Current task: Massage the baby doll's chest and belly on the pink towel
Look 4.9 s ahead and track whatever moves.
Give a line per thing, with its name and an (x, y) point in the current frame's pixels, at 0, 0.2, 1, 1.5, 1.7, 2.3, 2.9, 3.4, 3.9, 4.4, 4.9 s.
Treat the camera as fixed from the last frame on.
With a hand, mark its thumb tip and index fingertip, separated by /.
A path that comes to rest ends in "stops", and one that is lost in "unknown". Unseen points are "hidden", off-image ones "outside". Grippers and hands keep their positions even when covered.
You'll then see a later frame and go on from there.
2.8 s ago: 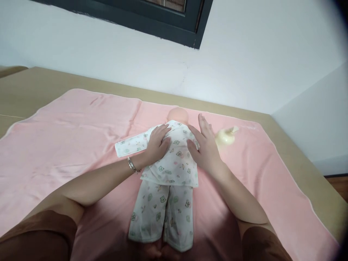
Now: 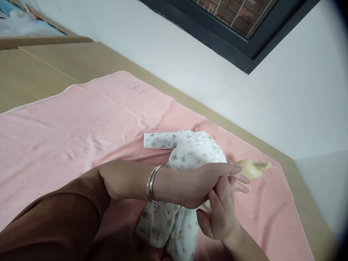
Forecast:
left hand: (247, 172)/(253, 194) (247, 173)/(256, 195) (222, 154)/(233, 171) (211, 138)/(213, 139) (211, 144)/(213, 143) (204, 141)/(209, 139) (202, 142)/(207, 139) (201, 147)/(200, 134) (203, 150)/(204, 144) (202, 148)/(205, 140) (202, 150)/(205, 139)
right hand: (203, 206)/(213, 192) (205, 204)/(216, 187) (191, 189)/(196, 173) (190, 171)/(186, 159) (200, 161)/(194, 154) (202, 155)/(204, 142) (197, 160)/(199, 145) (206, 151)/(211, 142) (206, 154)/(211, 146) (209, 148)/(212, 141) (206, 150)/(212, 140)

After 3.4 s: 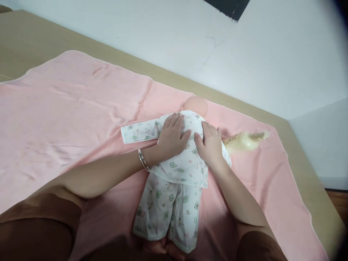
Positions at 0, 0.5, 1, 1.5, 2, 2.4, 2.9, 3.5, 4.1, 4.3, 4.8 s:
left hand: (188, 130)/(185, 116) (190, 133)/(191, 126) (189, 132)/(191, 122) (189, 134)/(191, 120) (187, 133)/(190, 125) (187, 132)/(189, 120) (187, 132)/(189, 120) (187, 132)/(189, 120) (187, 133)/(191, 127) (187, 133)/(190, 123) (187, 133)/(190, 126)

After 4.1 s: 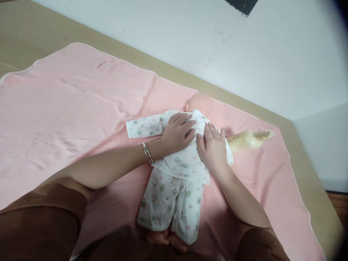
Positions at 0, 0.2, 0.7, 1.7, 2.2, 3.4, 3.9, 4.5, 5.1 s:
left hand: (192, 130)/(196, 124) (192, 129)/(195, 119) (192, 129)/(195, 123) (191, 129)/(194, 120) (191, 129)/(194, 117) (192, 130)/(193, 117) (192, 129)/(193, 118) (192, 129)/(195, 121) (192, 129)/(195, 120)

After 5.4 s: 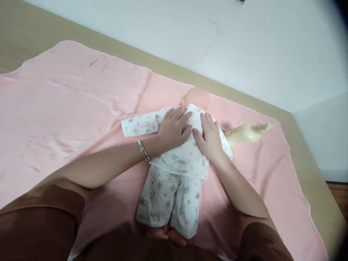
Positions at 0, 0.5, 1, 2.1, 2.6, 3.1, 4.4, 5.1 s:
left hand: (189, 125)/(192, 113) (188, 125)/(192, 116) (188, 124)/(192, 115) (189, 124)/(193, 115) (188, 125)/(191, 113) (189, 125)/(192, 112) (189, 123)/(187, 100) (188, 122)/(189, 106)
right hand: (194, 128)/(200, 113) (193, 132)/(198, 117) (193, 131)/(198, 116) (192, 131)/(200, 114) (192, 130)/(199, 115) (193, 129)/(202, 113) (191, 138)/(191, 118) (189, 137)/(187, 123)

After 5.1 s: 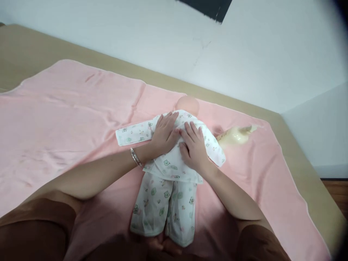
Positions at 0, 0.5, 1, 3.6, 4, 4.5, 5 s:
baby doll in white patterned pajamas: (173, 162) (178, 165) (177, 170) (173, 165) (173, 165) (174, 164) (175, 163)
left hand: (179, 129)/(179, 114) (184, 140)/(189, 131) (242, 129)/(245, 131) (187, 118)/(188, 109) (187, 125)/(191, 118) (181, 118)/(186, 114) (178, 119)/(181, 116)
right hand: (182, 143)/(179, 130) (220, 164)/(218, 134) (260, 134)/(245, 125) unknown

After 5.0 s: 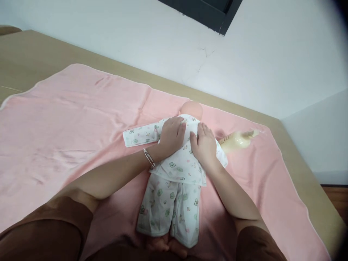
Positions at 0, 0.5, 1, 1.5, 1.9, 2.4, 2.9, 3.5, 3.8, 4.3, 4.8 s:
left hand: (184, 123)/(186, 120) (182, 122)/(187, 123) (178, 122)/(185, 121) (183, 128)/(185, 122) (186, 129)/(186, 121) (185, 130)/(187, 127) (187, 131)/(187, 125) (188, 133)/(188, 122) (188, 134)/(188, 130) (187, 133)/(187, 122) (186, 134)/(187, 122)
right hand: (191, 134)/(195, 123) (186, 137)/(186, 124) (183, 142)/(179, 131) (190, 136)/(197, 126) (191, 133)/(195, 123) (191, 136)/(196, 128) (191, 137)/(192, 126) (191, 136)/(195, 123) (190, 141)/(194, 129) (189, 137)/(192, 123) (190, 137)/(193, 124)

